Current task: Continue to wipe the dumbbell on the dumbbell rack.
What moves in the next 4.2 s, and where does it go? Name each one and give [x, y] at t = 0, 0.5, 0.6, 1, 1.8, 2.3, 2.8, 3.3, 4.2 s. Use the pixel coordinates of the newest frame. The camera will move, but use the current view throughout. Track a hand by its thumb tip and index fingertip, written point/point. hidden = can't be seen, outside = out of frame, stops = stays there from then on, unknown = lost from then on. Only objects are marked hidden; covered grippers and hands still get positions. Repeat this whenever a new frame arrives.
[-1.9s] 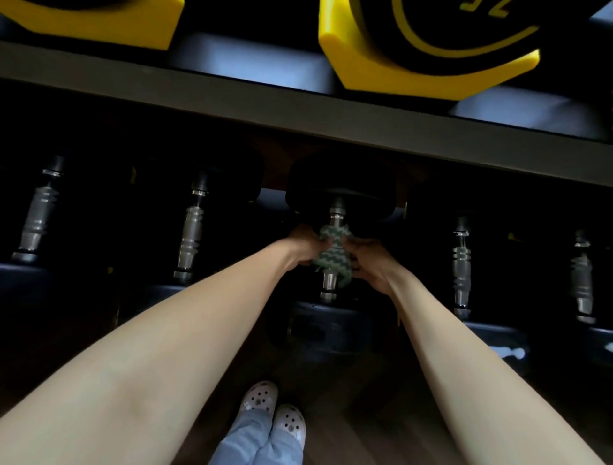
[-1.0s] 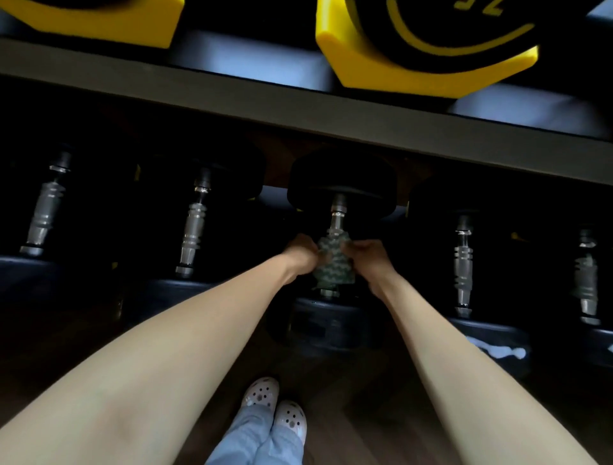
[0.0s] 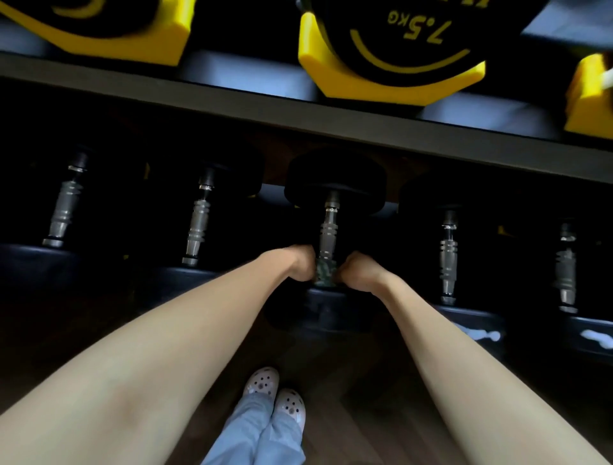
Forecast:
green and white striped towel: [326, 273] [334, 243] [334, 236] [328, 224] [325, 273] [446, 313] [596, 369] [528, 324] [464, 323]
left hand: [314, 266]/[309, 270] [332, 225]/[318, 227] [320, 222]/[306, 216] [329, 213]/[321, 219] [310, 275]/[306, 273] [464, 279]/[422, 278] [560, 326]/[558, 302] [519, 292]/[514, 280] [413, 312]/[421, 331]
right hand: [329, 274]/[334, 273] [348, 229]/[346, 237] [344, 226]/[338, 240] [331, 216]/[329, 223] [325, 272]/[334, 273] [449, 300]/[430, 279] outside/[592, 351] [571, 352]/[552, 335] [497, 347]/[494, 317]

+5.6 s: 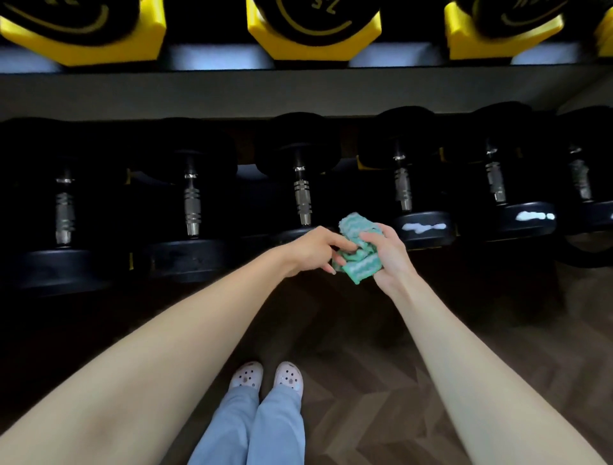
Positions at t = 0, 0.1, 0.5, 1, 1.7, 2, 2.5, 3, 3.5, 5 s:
green and white striped towel: [358, 248] [371, 243] [346, 247] [286, 267] [301, 250] [322, 247] [301, 177] [298, 199] [301, 223] [313, 218]
left hand: [327, 253]/[354, 248] [301, 230]/[327, 228] [264, 232]/[278, 225] [243, 239]/[265, 225] [241, 237]/[267, 225] [252, 219]/[272, 221] [272, 209]/[277, 216] [268, 215]/[270, 219] [270, 218]/[269, 222] [274, 212]/[278, 217]
right hand: [360, 234]/[365, 223] [372, 233]/[380, 222] [353, 237]/[353, 225] [294, 274]/[284, 252] [286, 272]/[275, 265] [329, 245]/[318, 245] [305, 170]/[297, 160] [307, 210]/[291, 205] [319, 224]/[300, 223] [319, 209]/[308, 208]

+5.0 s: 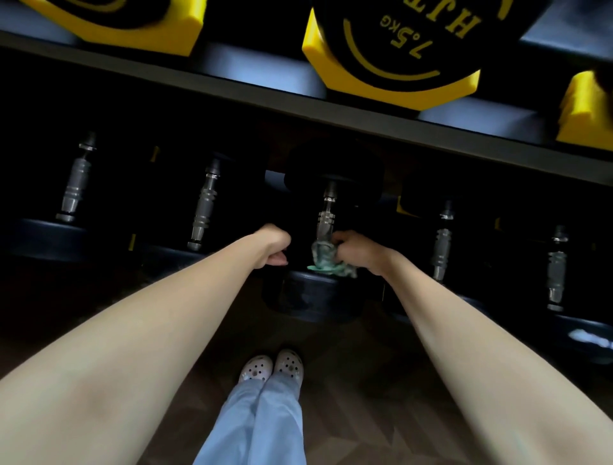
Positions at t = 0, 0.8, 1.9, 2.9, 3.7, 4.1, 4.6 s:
green and white striped towel: [329, 260] [326, 257] [333, 246] [333, 262] [542, 328] [590, 349] [515, 332]
left hand: [288, 241]/[291, 246] [281, 240]/[286, 250] [284, 241]/[286, 249] [285, 238]/[284, 247] [527, 291]/[534, 295] [574, 347]/[609, 359] [419, 284]/[408, 272]
right hand: [337, 254]/[326, 246] [331, 249]/[319, 245] [318, 263]/[332, 241] [341, 261]/[334, 249] [611, 306]/[536, 284] [592, 333]/[572, 308] [546, 339]/[536, 314]

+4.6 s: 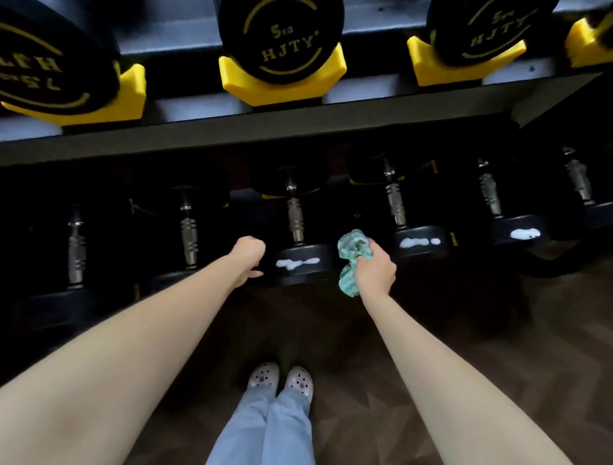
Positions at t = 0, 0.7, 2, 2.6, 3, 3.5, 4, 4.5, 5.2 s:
green and white striped towel: [352, 259] [274, 265] [317, 252] [336, 243] [285, 271] [341, 230] [288, 187] [296, 218] [272, 197]
left hand: [259, 248]/[259, 243] [244, 257]/[251, 254] [293, 234]/[303, 234] [255, 258]/[260, 246] [244, 269]/[264, 250] [263, 249]/[262, 244] [264, 243]/[276, 251] [255, 244]/[274, 250] [252, 245]/[269, 245]
right hand: [371, 255]/[365, 238] [277, 270]/[269, 251] [319, 255]/[305, 234] [340, 246]/[346, 233] [298, 293]/[282, 274] [354, 238]/[351, 219] [300, 191]/[289, 178] [310, 213]/[289, 203] [284, 191]/[269, 182]

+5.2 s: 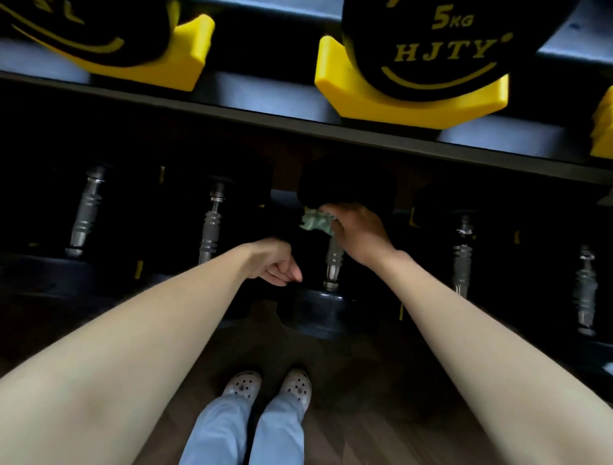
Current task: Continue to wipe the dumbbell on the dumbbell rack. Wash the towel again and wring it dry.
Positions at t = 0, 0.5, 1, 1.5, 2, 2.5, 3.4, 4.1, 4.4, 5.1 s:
green and white striped towel: [318, 221] [305, 268] [358, 280] [356, 278] [377, 263] [361, 280] hidden hidden outside outside
left hand: [278, 269]/[297, 278] [276, 268]/[294, 276] [279, 268]/[298, 278] [282, 269]/[300, 280] [290, 277]/[302, 285] [299, 283]/[305, 288] unknown
right hand: [335, 218]/[320, 201] [310, 262]/[303, 258] [369, 269]/[347, 253] [363, 265]/[354, 264] [388, 267]/[373, 250] [372, 289]/[357, 266] unknown

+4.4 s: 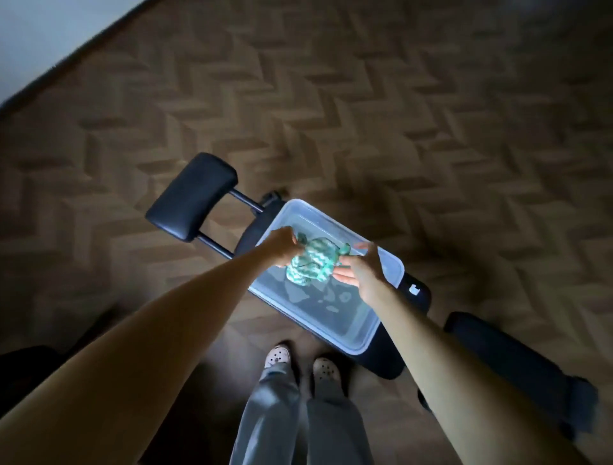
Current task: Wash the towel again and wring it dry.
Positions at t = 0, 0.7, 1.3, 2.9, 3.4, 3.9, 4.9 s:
green and white striped towel: [314, 261] [322, 262] [321, 273] [320, 272] [327, 254] [327, 263] [327, 276]
left hand: [300, 247]/[296, 254] [311, 272]/[312, 268] [304, 258]/[301, 251] [329, 251]/[332, 251] [324, 266]/[323, 256] [320, 243]/[335, 252] [323, 263]/[330, 265]
right hand: [341, 263]/[346, 249] [349, 286]/[345, 283] [344, 270]/[341, 262] [320, 276]/[314, 268] [342, 250]/[336, 242] [337, 238]/[321, 255] [326, 251]/[322, 261]

